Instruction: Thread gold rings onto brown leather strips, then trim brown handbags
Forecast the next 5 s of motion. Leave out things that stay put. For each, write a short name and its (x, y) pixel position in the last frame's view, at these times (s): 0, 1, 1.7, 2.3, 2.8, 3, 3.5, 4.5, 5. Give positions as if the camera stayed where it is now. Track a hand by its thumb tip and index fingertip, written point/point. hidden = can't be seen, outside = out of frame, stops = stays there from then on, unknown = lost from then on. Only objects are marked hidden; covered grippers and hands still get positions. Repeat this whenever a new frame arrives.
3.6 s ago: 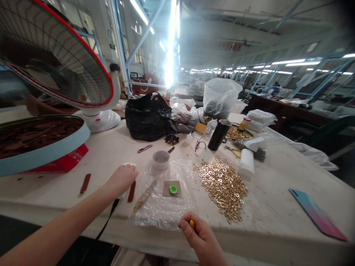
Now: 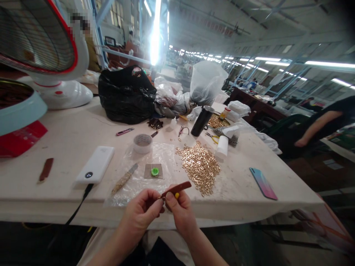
yellow-handled awl: (177, 196) (179, 182) (172, 167) (171, 166) (179, 167) (180, 172) (188, 179) (165, 194) (163, 197)
brown leather strip: (177, 189) (160, 178) (147, 169) (151, 168) (150, 170) (155, 171) (158, 176) (163, 186) (163, 190)
left hand: (165, 201)/(160, 203) (153, 188)/(149, 193) (144, 178)/(141, 182) (148, 177)/(145, 183) (147, 178)/(145, 184) (150, 181)/(148, 186) (151, 186)/(148, 190) (151, 198)/(148, 201) (148, 204)/(146, 209)
right hand: (168, 194)/(165, 199) (178, 170)/(173, 176) (171, 161)/(168, 167) (169, 161)/(166, 167) (181, 161)/(176, 167) (185, 164)/(178, 171) (194, 169)/(185, 175) (151, 196)/(154, 200) (149, 204)/(151, 202)

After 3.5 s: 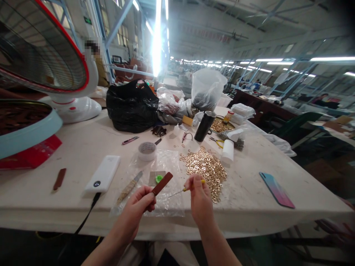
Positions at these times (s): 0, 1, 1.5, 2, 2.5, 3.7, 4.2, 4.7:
yellow-handled awl: (191, 186) (169, 202) (167, 205) (170, 201) (166, 202) (169, 199) (176, 174) (174, 174)
brown leather strip: (162, 184) (167, 195) (167, 198) (167, 193) (163, 193) (163, 192) (148, 180) (150, 182)
left hand: (155, 195)/(153, 199) (155, 207)/(153, 209) (152, 213)/(150, 218) (156, 206)/(154, 210) (155, 208)/(152, 211) (153, 202)/(152, 206) (144, 190)/(143, 195) (145, 191)/(143, 195)
right hand: (197, 176)/(189, 183) (155, 205)/(159, 208) (153, 212)/(156, 211) (158, 207)/(158, 206) (156, 207)/(156, 207) (161, 198)/(160, 202) (179, 168)/(174, 174) (175, 169)/(171, 174)

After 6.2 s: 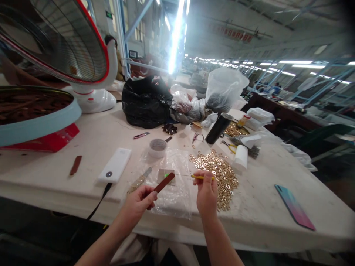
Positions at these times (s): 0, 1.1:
yellow-handled awl: (200, 177) (208, 205)
brown leather strip: (164, 183) (171, 193)
right hand: (208, 173)/(199, 176) (205, 193)/(202, 206)

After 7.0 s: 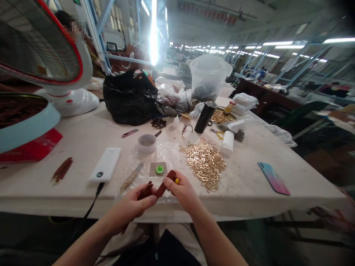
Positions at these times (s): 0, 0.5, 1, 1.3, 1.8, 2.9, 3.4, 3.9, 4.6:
yellow-handled awl: (177, 181) (201, 171) (193, 172) (192, 171) (182, 181) (173, 188) (172, 191) stops
bunch of brown leather strips: (145, 193) (155, 187) (152, 187) (146, 188) (149, 182) hidden hidden (147, 187) (149, 192)
brown leather strip: (165, 184) (163, 176) (161, 176) (153, 175) (148, 166) (157, 193) (152, 183) (147, 175) (150, 182)
small gold ring: hidden hidden hidden hidden (169, 181) (159, 183) (161, 184) stops
left hand: (161, 197)/(161, 194) (168, 185)/(163, 187) (166, 188)/(163, 186) (162, 187)/(159, 179) (165, 176)/(159, 177) (159, 188)/(159, 189) unknown
right hand: (163, 179)/(167, 184) (200, 173)/(197, 171) (195, 171)/(193, 171) (192, 170)/(190, 170) (171, 182)/(174, 184) (156, 188)/(159, 187) unknown

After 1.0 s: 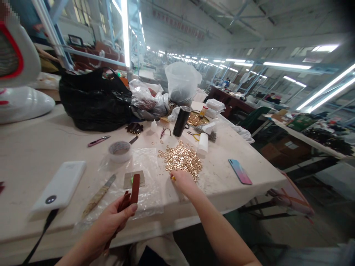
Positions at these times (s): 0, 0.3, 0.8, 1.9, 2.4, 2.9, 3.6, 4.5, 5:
yellow-handled awl: (172, 178) (170, 177) (156, 194) (148, 202) (147, 206) stops
bunch of brown leather strips: (123, 206) (115, 208) (117, 202) hidden hidden (114, 208) (117, 214) (125, 218) (126, 216)
brown leather strip: (135, 191) (124, 191) (115, 183) (128, 212) (122, 202) (116, 192) (120, 200) (136, 199) (145, 195)
small gold ring: hidden hidden (141, 196) (132, 200) (134, 200) (136, 200) (136, 202) hidden hidden
left hand: (140, 204)/(138, 201) (134, 204)/(132, 194) (136, 191)/(130, 193) (130, 206)/(131, 207) unknown
right hand: (174, 177)/(172, 177) (171, 177)/(169, 177) (142, 198)/(148, 198) (126, 207)/(132, 203) unknown

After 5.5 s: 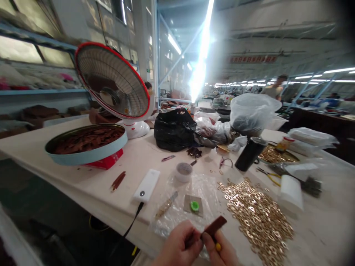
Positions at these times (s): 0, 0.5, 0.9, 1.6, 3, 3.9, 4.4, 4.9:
yellow-handled awl: (218, 247) (224, 212) (216, 202) (215, 202) (225, 215) (214, 237) (204, 232) (190, 247)
bunch of brown leather strips: (190, 241) (176, 213) (175, 211) (179, 209) (184, 217) (186, 226) (117, 189) (160, 213)
brown leather strip: (215, 227) (189, 199) (187, 199) (189, 196) (200, 205) (208, 221) (130, 178) (127, 183)
left hand: (204, 239)/(192, 243) (188, 212)/(183, 212) (186, 209)/(182, 211) (189, 206)/(188, 209) (198, 215)/(196, 223) (199, 231)/(194, 233) (129, 187)/(125, 189) (162, 198)/(164, 193)
right hand: (202, 230)/(198, 233) (224, 200)/(219, 206) (211, 192)/(208, 199) (210, 194)/(207, 200) (228, 201)/(222, 211) (198, 233)/(197, 234) (190, 225)/(187, 220) (175, 241)/(174, 239)

